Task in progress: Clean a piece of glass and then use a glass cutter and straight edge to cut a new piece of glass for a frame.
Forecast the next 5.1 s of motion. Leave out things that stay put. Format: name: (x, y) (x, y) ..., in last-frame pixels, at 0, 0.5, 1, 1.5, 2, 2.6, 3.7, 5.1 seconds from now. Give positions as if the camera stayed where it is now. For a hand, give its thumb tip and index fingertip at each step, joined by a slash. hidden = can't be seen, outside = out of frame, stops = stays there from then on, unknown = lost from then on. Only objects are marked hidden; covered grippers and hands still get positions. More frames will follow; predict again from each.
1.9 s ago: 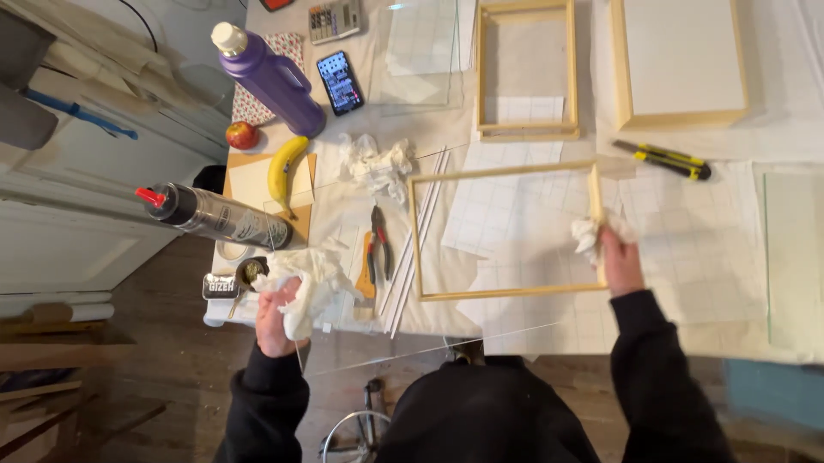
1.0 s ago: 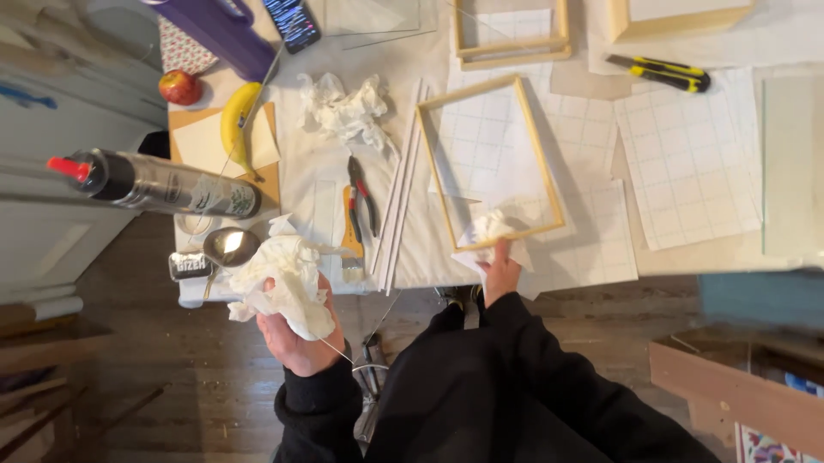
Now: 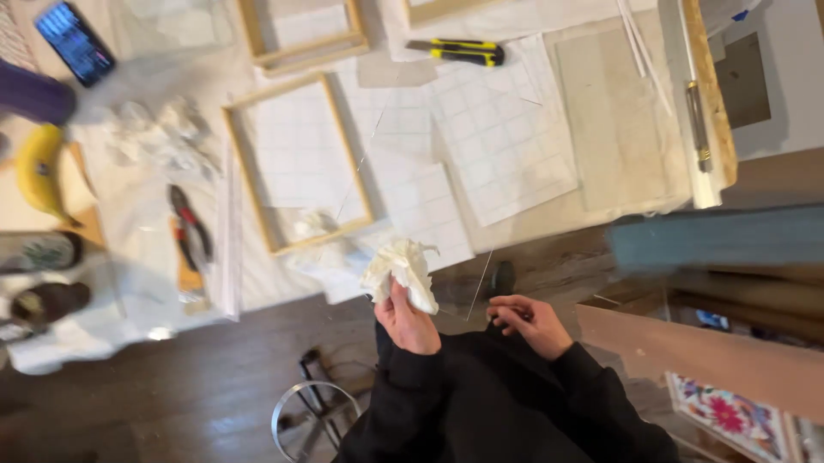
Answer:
large crumpled paper towel: (400, 270) (510, 229) (512, 218) (515, 235) (519, 260) (441, 166) (420, 73) (420, 73)
clear glass pane: (438, 180) (495, 175) (497, 181) (501, 177) (506, 180) (494, 128) stops
brass-tipped glass cutter: (698, 125) (698, 125) (698, 125) (698, 125) (698, 125) (698, 125) (693, 102) (733, 120)
left hand: (397, 278)/(397, 260) (500, 245)/(501, 239) (504, 237)/(505, 230) (503, 262)/(505, 255) (501, 290)/(499, 281) (427, 195)/(428, 194) (437, 162)/(435, 147) (446, 178)/(447, 166)
right hand: (502, 307)/(491, 297) (612, 293)/(598, 288) (618, 289)/(604, 286) (615, 285)/(602, 281) (611, 281)/(600, 277) (623, 226)/(612, 218) (695, 127)/(707, 121) (707, 136)/(714, 138)

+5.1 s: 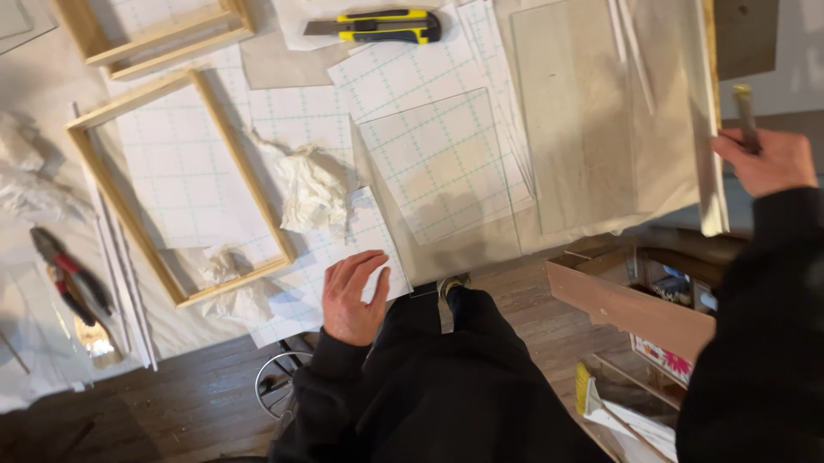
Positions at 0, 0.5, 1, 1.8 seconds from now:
aluminum straight edge: (702, 90) (594, 130) (460, 159) (471, 161)
brass-tipped glass cutter: (748, 129) (640, 212) (536, 293) (538, 281)
left hand: (385, 270)/(384, 257) (513, 207)/(494, 165) (468, 155)/(434, 119) (471, 153)/(461, 109)
right hand: (713, 144)/(720, 143) (607, 220)/(604, 209) (499, 294)/(501, 279) (503, 284)/(504, 270)

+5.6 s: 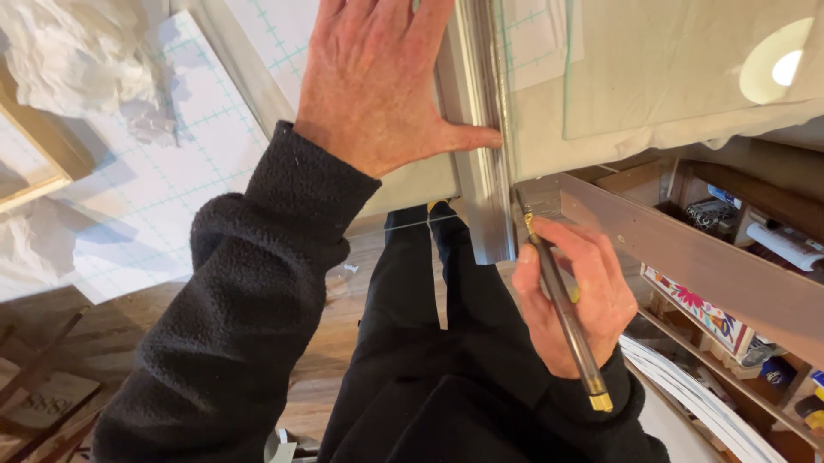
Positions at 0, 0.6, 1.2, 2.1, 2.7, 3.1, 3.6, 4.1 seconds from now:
aluminum straight edge: (476, 77) (487, 59) (485, 53) (481, 37) outside outside outside outside
brass-tipped glass cutter: (563, 306) (565, 306) (563, 303) (587, 267) outside outside outside outside
left hand: (490, 141)/outside (499, 145)/outside (500, 147)/outside (498, 155)/outside (486, 145)/outside (482, 126)/outside (494, 110)/outside (474, 121)/outside
right hand: (525, 244)/(547, 222) (530, 243)/(552, 218) (528, 242)/(550, 217) (547, 194)/(571, 171) outside outside outside outside

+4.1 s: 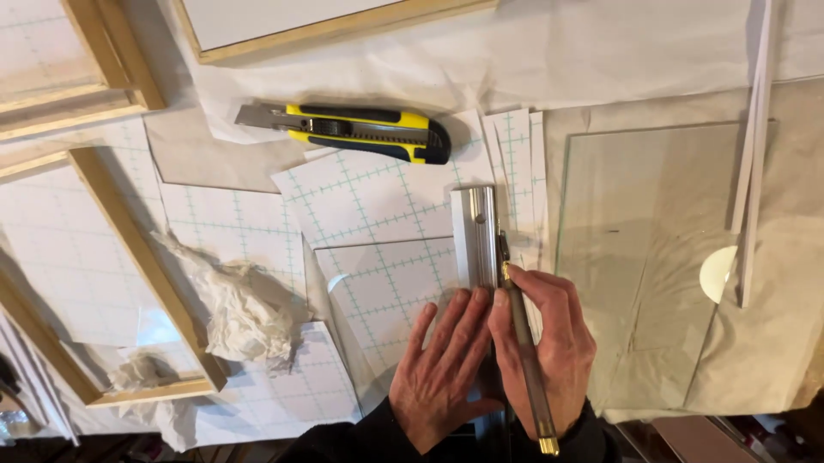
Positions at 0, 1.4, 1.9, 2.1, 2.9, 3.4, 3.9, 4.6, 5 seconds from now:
aluminum straight edge: (483, 319) (478, 315) (480, 313) (483, 310) (482, 302) (477, 300) stops
brass-tipped glass cutter: (525, 345) (521, 334) (523, 334) (525, 331) (544, 409) (528, 407) stops
right hand: (499, 291)/(518, 266) (494, 286)/(513, 257) (493, 286)/(513, 258) (495, 284)/(514, 256) (518, 358)/(534, 339) (502, 356)/(518, 334) stops

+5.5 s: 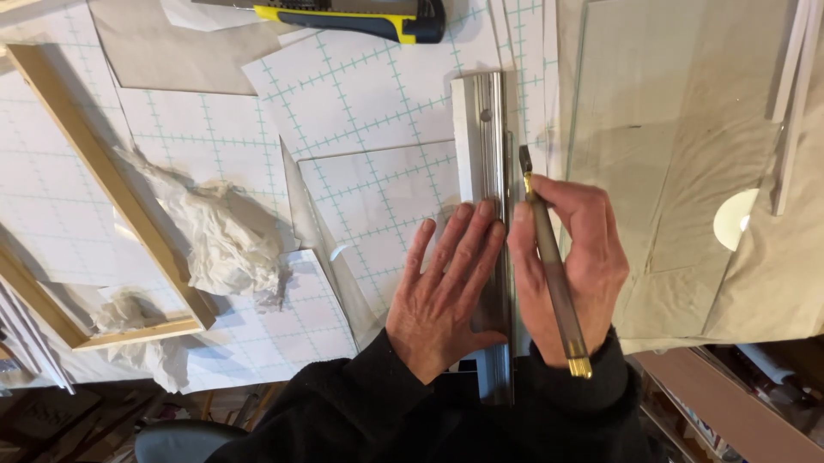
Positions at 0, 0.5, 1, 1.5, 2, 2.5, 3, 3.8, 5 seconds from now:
aluminum straight edge: (487, 238) (490, 241) (490, 230) (505, 236) (512, 266) (513, 261) (511, 254) (505, 226) (513, 257)
brass-tipped glass cutter: (552, 264) (544, 253) (591, 286) outside outside (563, 458) (563, 445) (590, 187) outside
left hand: (503, 349)/(494, 223) (506, 342)/(500, 226) (510, 342)/(501, 220) (522, 325)/(504, 192) (522, 327)/(505, 205) (523, 326)/(508, 203) (526, 333)/(508, 203) (517, 329)/(508, 200) (526, 326)/(515, 202)
right hand: (523, 209)/(544, 187) (517, 200)/(538, 170) (554, 231)/(574, 204) (551, 417)/(569, 401) (543, 415)/(561, 403) (539, 409)/(555, 394) (535, 395)/(550, 376) (544, 159)/(548, 158) (557, 435)/(566, 419)

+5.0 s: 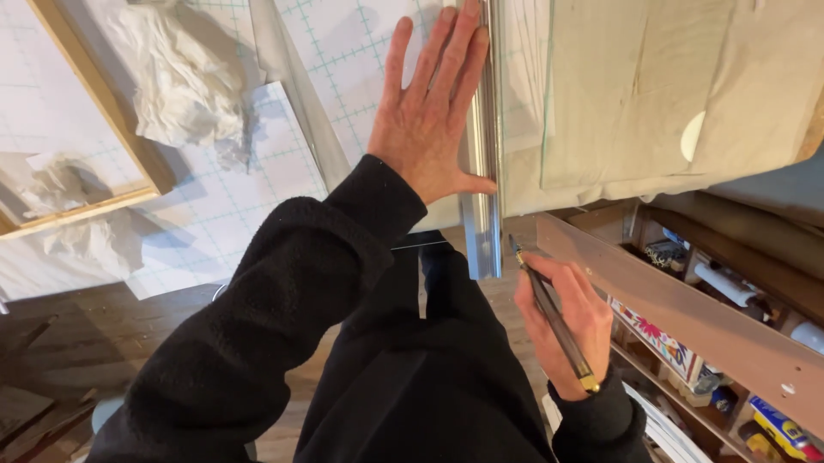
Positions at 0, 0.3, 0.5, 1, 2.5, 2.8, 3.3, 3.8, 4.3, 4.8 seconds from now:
aluminum straight edge: (479, 96) (482, 94) (481, 90) (490, 78) (491, 94) (489, 100) (479, 105) (483, 83) (481, 109) (447, 157)
brass-tipped glass cutter: (554, 318) (542, 301) (539, 295) (554, 38) (533, 24) (530, 150) (588, 396) outside (765, 76) (758, 93)
left hand: (494, 184)/(479, 20) (494, 185)/(478, 22) (493, 185)/(480, 21) (492, 195)/(485, 30) (486, 190)/(483, 34) (482, 190)/(480, 36) (487, 185)/(470, 30) (507, 205)/(505, 47) (487, 311)/(478, 291) (444, 347)/(451, 333)
right hand: (525, 273)/(534, 254) (518, 268)/(526, 247) (515, 260)/(524, 239) (519, 18)/(522, 15) outside/(516, 3) (511, 107)/(512, 110) (548, 345)/(552, 332) (759, 161)/(784, 189) (738, 91)/(762, 111) (778, 243)/(756, 270)

